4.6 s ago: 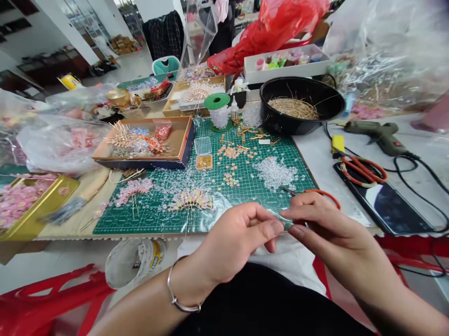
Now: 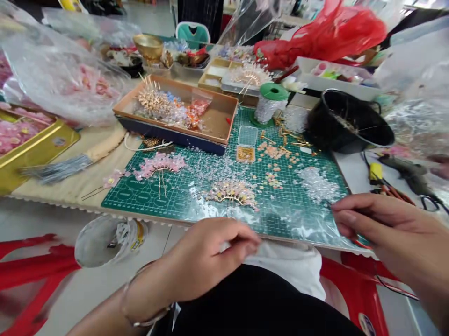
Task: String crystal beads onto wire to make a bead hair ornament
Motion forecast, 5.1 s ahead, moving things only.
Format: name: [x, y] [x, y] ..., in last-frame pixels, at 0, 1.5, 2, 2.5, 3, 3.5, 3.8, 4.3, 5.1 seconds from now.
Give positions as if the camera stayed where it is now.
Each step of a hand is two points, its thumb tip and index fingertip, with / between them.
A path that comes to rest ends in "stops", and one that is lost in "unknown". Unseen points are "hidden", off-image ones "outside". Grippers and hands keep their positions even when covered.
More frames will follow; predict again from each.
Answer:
thin gold wire: hidden hidden hidden [363, 263] [370, 266] [356, 255] [347, 264] [339, 250] [338, 253]
left hand: [248, 247]/[255, 250] outside unknown

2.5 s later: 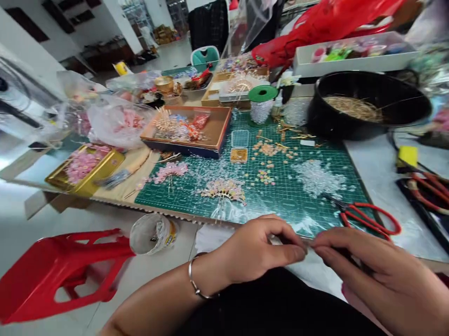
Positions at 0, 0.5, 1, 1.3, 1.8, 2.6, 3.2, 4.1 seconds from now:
thin gold wire: [309, 245] [315, 248] [314, 240] [314, 251] [301, 236] [297, 238] [302, 243] [304, 246]
left hand: [318, 256]/[308, 258] [335, 259]/[317, 259] [327, 245]/[312, 251] [324, 262]/[317, 269] [308, 234]/[295, 242] [288, 238]/[285, 249] [298, 244]/[304, 252] [313, 256]/[300, 254]

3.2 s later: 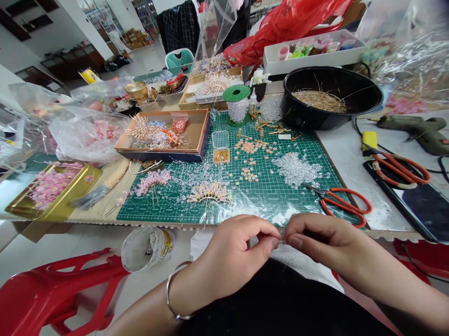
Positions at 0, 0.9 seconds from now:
left hand: [278, 240]/[284, 246] [292, 249]/[281, 248]
right hand: [283, 236]/[287, 252] [292, 238]/[287, 245]

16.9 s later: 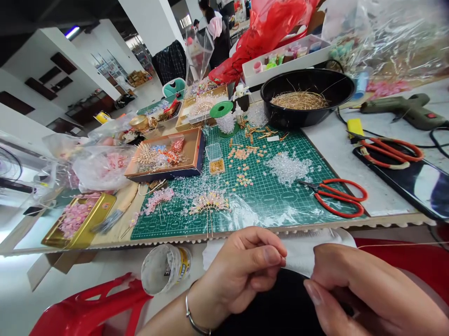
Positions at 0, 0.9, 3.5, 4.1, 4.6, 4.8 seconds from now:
thin gold wire: [302, 269] [295, 256] [406, 235] [356, 217] [403, 202] [420, 204]
left hand: [284, 258]/[279, 258] [281, 248]/[285, 257] [384, 229]/[390, 252] [330, 227]/[327, 244] [342, 228]/[334, 245] [349, 231]/[339, 249]
right hand: [304, 282]/[328, 307] [307, 266]/[304, 276] [265, 322]/[267, 315] [342, 198]/[329, 192] [380, 157]/[382, 154] [391, 146]/[396, 142]

